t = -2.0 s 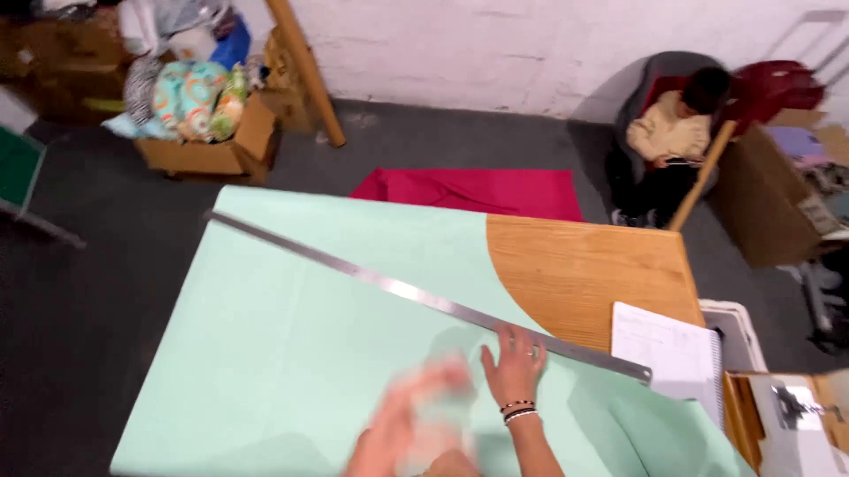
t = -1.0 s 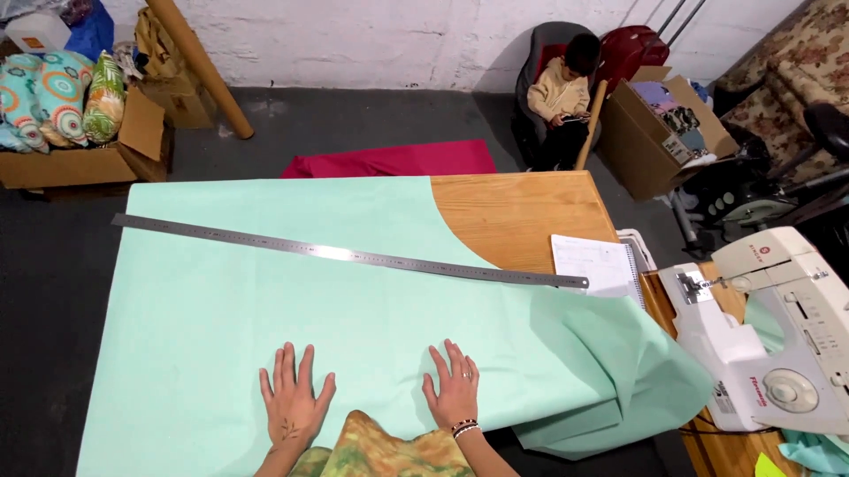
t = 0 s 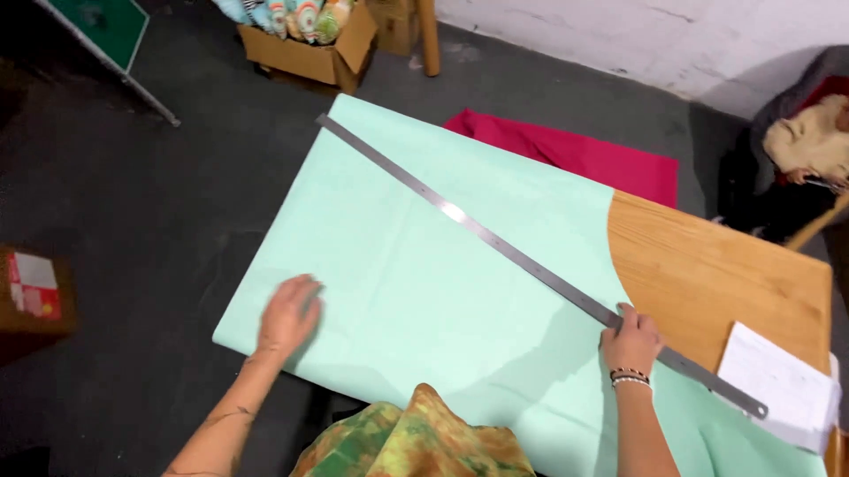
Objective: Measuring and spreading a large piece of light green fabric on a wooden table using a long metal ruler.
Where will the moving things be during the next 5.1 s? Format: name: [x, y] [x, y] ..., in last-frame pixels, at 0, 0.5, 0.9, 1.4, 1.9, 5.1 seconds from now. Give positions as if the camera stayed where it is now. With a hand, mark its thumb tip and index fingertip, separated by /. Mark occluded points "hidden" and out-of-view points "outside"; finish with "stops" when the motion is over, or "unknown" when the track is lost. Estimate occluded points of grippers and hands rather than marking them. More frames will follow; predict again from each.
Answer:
long metal ruler: [517, 257] [517, 257] [517, 257] [498, 238] [529, 242] outside
left hand: [317, 301]/[320, 285] [216, 242]/[178, 244] [298, 295]/[293, 274] [410, 365]/[413, 361] [418, 373]/[429, 340] unknown
right hand: [611, 330]/[620, 306] [613, 329]/[619, 312] [598, 328]/[609, 304] [606, 335]/[615, 296] [633, 316]/[628, 293] outside

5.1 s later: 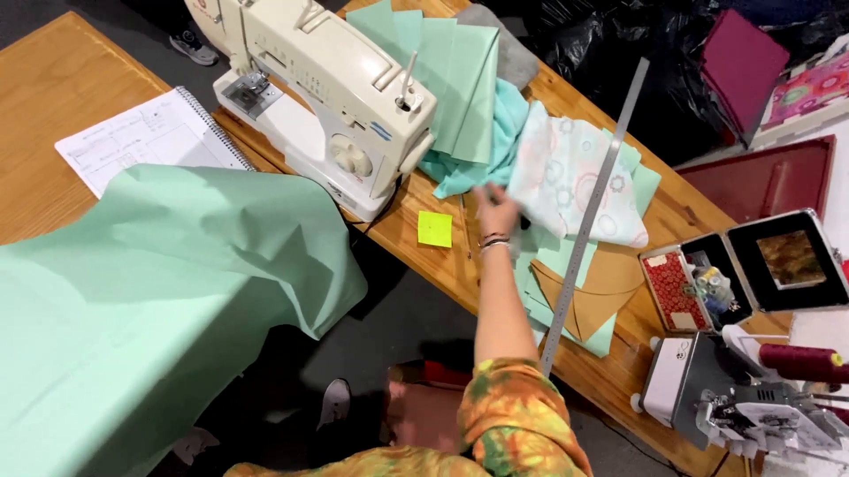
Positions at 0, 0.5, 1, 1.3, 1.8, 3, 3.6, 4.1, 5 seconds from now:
small turquoise cloth: [494, 148] [587, 56] [92, 349] outside outside outside outside outside outside
right hand: [474, 190]/[490, 186] outside unknown

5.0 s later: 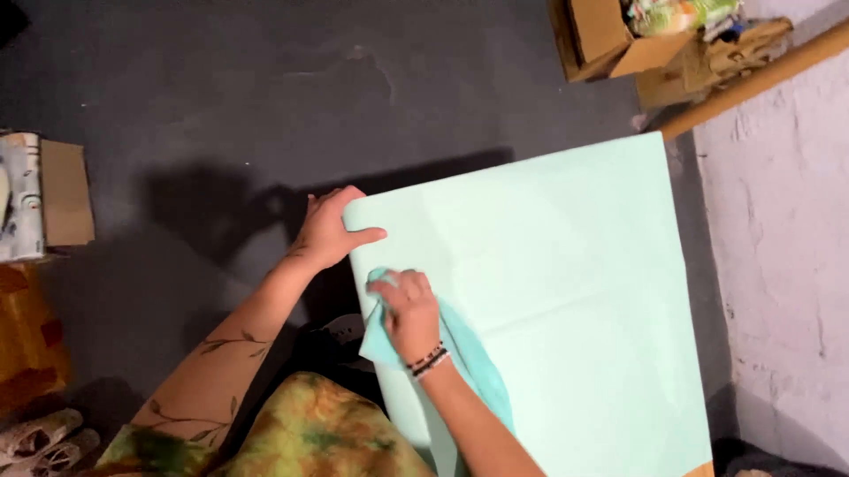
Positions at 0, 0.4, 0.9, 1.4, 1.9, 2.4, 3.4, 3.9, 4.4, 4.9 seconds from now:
small turquoise cloth: [462, 358] [466, 345] [475, 346] [545, 374] [571, 430] [570, 427] [547, 347] [533, 333] [536, 325] [531, 324]
left hand: [382, 232]/[364, 201] [380, 228]/[362, 199] [383, 227]/[360, 197] [386, 230]/[358, 193] [460, 366]/[483, 341] [454, 162]/[436, 111] [456, 286]/[455, 280] [463, 294]/[455, 278] [461, 299]/[455, 276] [456, 303]/[452, 278]
right hand: [416, 297]/[388, 274] [412, 281]/[392, 263] [437, 288]/[415, 260] [653, 367]/[658, 360] [533, 439]/[608, 441] [541, 423]/[587, 430] [491, 252]/[500, 244] [491, 269]/[495, 241] [485, 271]/[482, 244] [488, 254]/[490, 232]

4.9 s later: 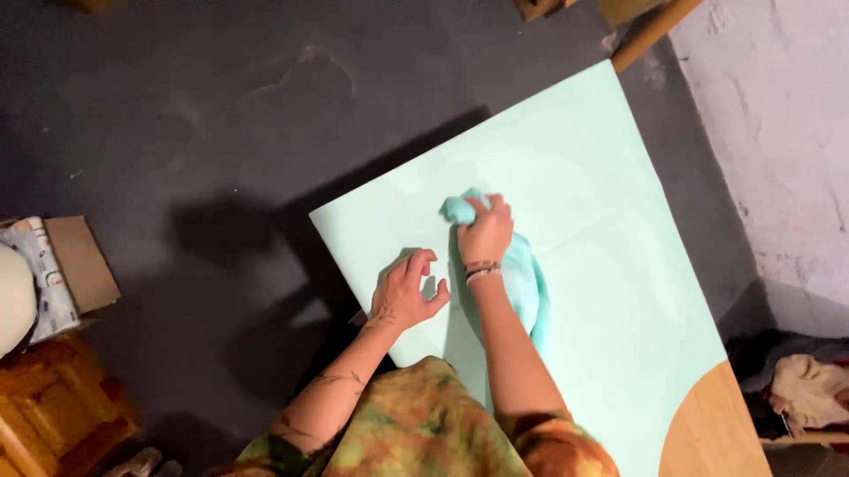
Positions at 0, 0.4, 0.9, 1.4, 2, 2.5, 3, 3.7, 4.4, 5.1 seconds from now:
small turquoise cloth: [523, 285] [523, 288] [525, 309] [526, 307] [524, 311] [525, 306] [511, 313] [515, 384] [515, 403] [521, 418]
left hand: [443, 286]/[433, 264] [444, 288]/[434, 265] [443, 289]/[434, 266] [443, 291]/[435, 267] [442, 291]/[434, 266] [444, 292]/[435, 268] [437, 289]/[430, 267] [404, 188]/[396, 161] [430, 216]/[420, 181] [401, 132]/[359, 105]
right hand: [469, 230]/[465, 210] [466, 232]/[463, 209] [464, 248]/[460, 227] [468, 247]/[462, 227] [465, 243]/[460, 224] [466, 245]/[463, 224] [515, 296]/[509, 292] [504, 373]/[506, 363] [497, 403]/[508, 382] [494, 397]/[502, 391]

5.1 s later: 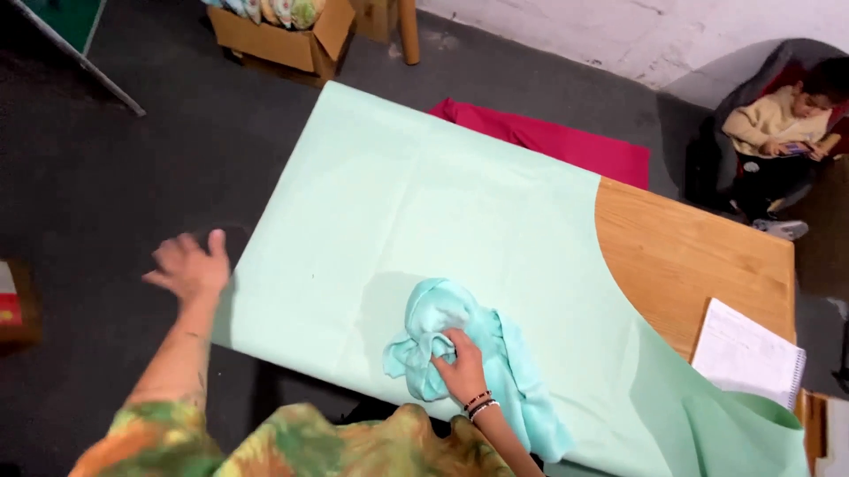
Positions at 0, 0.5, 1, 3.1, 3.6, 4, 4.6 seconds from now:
small turquoise cloth: [464, 347] [469, 349] [471, 355] outside hidden hidden hidden
large light green fabric: [464, 265] [464, 265] [464, 265] [464, 265] [464, 265] [474, 303] [459, 294]
left hand: [220, 237]/[185, 245] [241, 253]/[188, 265] [348, 282]/[339, 270] outside outside outside outside
right hand: [432, 350]/[436, 340] [432, 349]/[436, 342] [429, 348]/[437, 340] outside outside outside outside

